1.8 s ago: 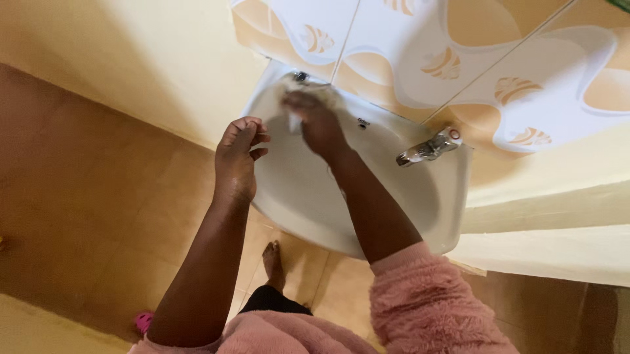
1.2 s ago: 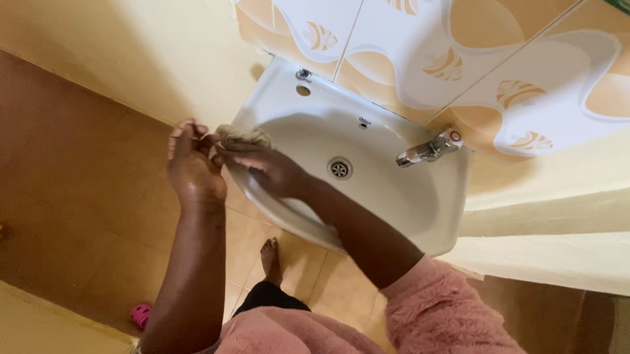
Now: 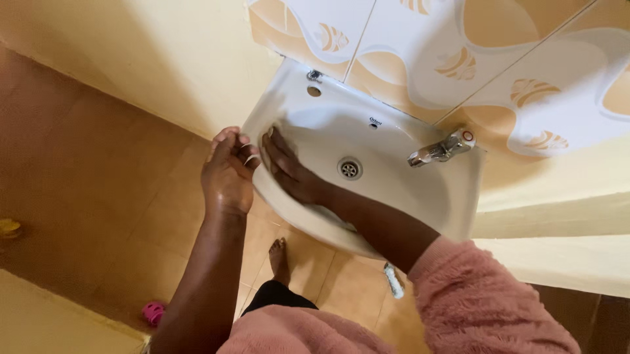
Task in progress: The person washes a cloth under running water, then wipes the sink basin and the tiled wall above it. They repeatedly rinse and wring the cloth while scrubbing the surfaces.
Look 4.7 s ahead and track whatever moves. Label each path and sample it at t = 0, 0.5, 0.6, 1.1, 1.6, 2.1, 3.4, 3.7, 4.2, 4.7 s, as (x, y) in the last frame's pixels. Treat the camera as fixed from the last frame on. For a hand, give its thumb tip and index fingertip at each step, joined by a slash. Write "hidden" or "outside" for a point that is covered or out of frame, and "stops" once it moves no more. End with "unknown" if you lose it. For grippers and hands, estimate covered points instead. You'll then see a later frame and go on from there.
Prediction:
beige cleaning cloth: (270, 136) (303, 107) (292, 125) (300, 169) (318, 205) hidden (365, 224) (376, 229) (396, 237) (379, 224)
left hand: (227, 134)/(234, 132) (240, 134)/(247, 134) (241, 134)/(248, 134) (251, 132)/(259, 130) (271, 140)/(281, 142) (309, 142)/(315, 142) (334, 186)/(343, 168) (338, 181)/(342, 160) (349, 196)/(354, 175) (376, 219)/(378, 202)
right hand: (270, 174)/(261, 145) (296, 148)/(287, 119) (275, 158)/(266, 131) (312, 174)/(311, 159) (333, 218)/(319, 200) (287, 200)/(284, 191) (372, 240)/(358, 212) (302, 220)/(300, 199) (400, 261)/(387, 236) (385, 242)/(383, 232)

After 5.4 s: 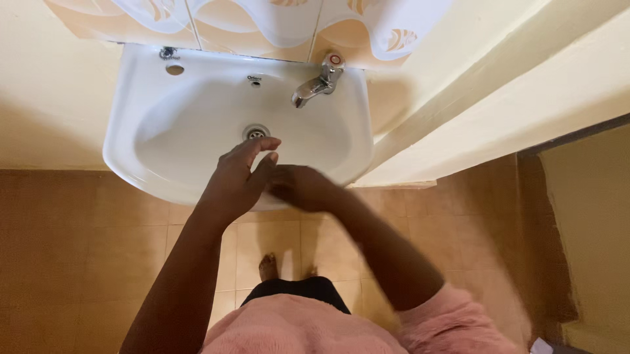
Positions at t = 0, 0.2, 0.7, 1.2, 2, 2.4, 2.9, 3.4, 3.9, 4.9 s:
beige cleaning cloth: (316, 159) (326, 159) (307, 176) (278, 171) (244, 161) (248, 166) (241, 124) (269, 120) (294, 130) (274, 152)
left hand: (273, 155)/(274, 143) (274, 156)/(273, 146) (289, 150)/(276, 144) (280, 147)/(270, 134) (237, 146)/(231, 132) (221, 147)/(217, 135) (222, 136)/(220, 126) (241, 137)/(237, 124) (275, 147)/(274, 129) (270, 140)/(267, 125)
right hand: (275, 192)/(267, 185) (336, 163)/(332, 164) (329, 177)/(305, 175) (305, 175)/(280, 169) (254, 157)/(242, 154) (266, 174)/(251, 168) (241, 128)/(236, 124) (274, 125)/(267, 123) (303, 130)/(295, 127) (294, 153)/(275, 158)

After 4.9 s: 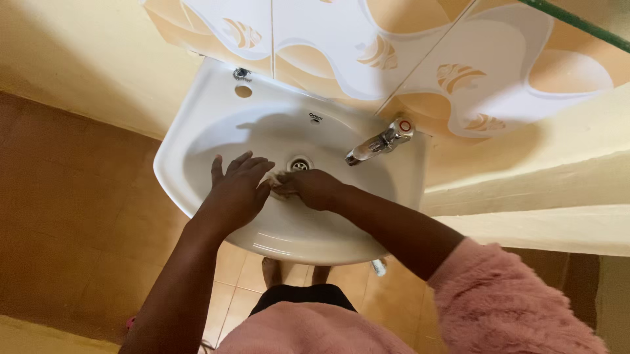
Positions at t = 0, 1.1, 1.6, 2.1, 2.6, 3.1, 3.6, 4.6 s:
beige cleaning cloth: (277, 184) (206, 168) (306, 154) (309, 161) (297, 214) (283, 252) (208, 221) (361, 273)
left hand: (267, 183)/(270, 164) (156, 172)/(160, 159) (219, 171)/(221, 159) (273, 173)/(275, 162) (271, 174)/(278, 165) (263, 189)/(273, 179) (174, 193)/(185, 184) (325, 278)/(331, 269)
right hand: (297, 190)/(276, 190) (218, 175)/(209, 168) (313, 160)/(307, 151) (326, 167)/(308, 163) (300, 227)/(302, 223) (294, 260)/(280, 254) (215, 230)/(204, 225) (364, 273)/(360, 266)

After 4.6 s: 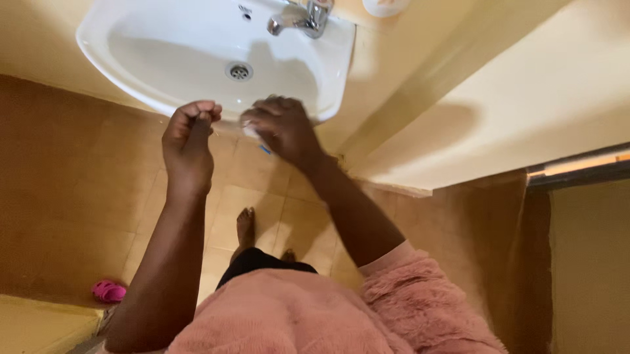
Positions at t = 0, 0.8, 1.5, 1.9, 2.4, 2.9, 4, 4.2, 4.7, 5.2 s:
beige cleaning cloth: (250, 126) (307, 108) (303, 85) (313, 49) (313, 52) (320, 37) (314, 39) (313, 36) (331, 16) (317, 5)
left hand: (206, 116)/(212, 108) (290, 109)/(298, 106) (264, 101)/(272, 98) (279, 99)/(289, 83) (287, 100)/(292, 70) (289, 98)/(296, 70) (287, 59)/(288, 57) (286, 44)/(274, 27) (288, 52)/(264, 14) (272, 43)/(270, 29)
right hand: (253, 127)/(247, 118) (312, 117)/(304, 103) (305, 96)/(307, 88) (313, 57)/(314, 53) (318, 63)/(319, 59) (321, 49)/(318, 44) (313, 55)/(307, 41) (314, 55)/(306, 38) (321, 23)/(327, 18) (308, 16)/(307, 9)

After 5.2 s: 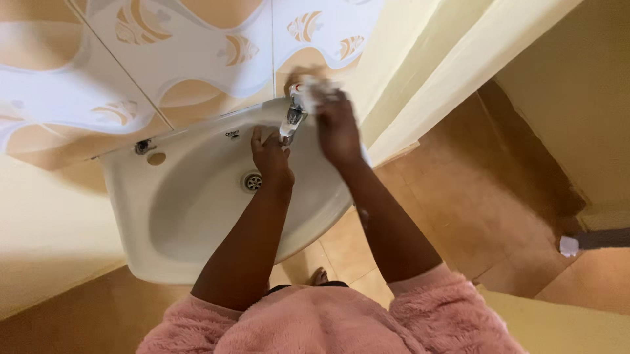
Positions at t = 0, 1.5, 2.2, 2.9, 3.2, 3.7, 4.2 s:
beige cleaning cloth: (316, 93) (273, 124) (203, 135) (200, 135) (235, 125) (282, 116) (277, 124)
left hand: (276, 139)/(262, 128) (280, 142)/(282, 132) (192, 131)/(201, 123) (194, 142)/(193, 125) (217, 157)/(227, 130) (276, 141)/(283, 111) (271, 133)/(271, 122)
right hand: (314, 106)/(309, 102) (260, 149)/(268, 140) (211, 157)/(206, 125) (215, 153)/(207, 141) (245, 145)/(238, 119) (276, 174)/(291, 138) (274, 173)/(291, 141)

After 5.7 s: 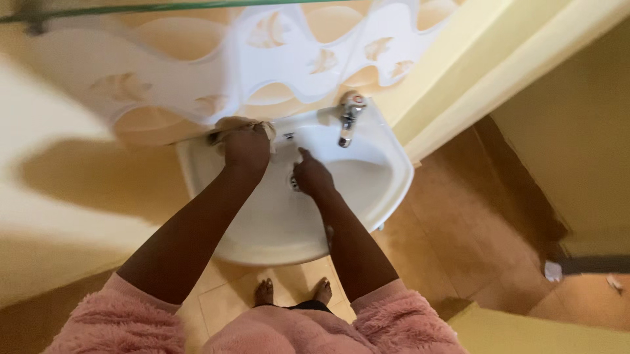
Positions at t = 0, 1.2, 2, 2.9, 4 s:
beige cleaning cloth: (251, 129) (309, 161) (312, 147) hidden (300, 135)
left hand: (258, 144)/(255, 129) (325, 153)/(328, 148) (314, 142)/(315, 139) (305, 140)/(305, 140) (291, 136)/(305, 135)
right hand: (295, 163)/(302, 147) (319, 168)/(320, 144) (326, 142)/(322, 129) (317, 139)/(294, 140) (301, 136)/(297, 148)

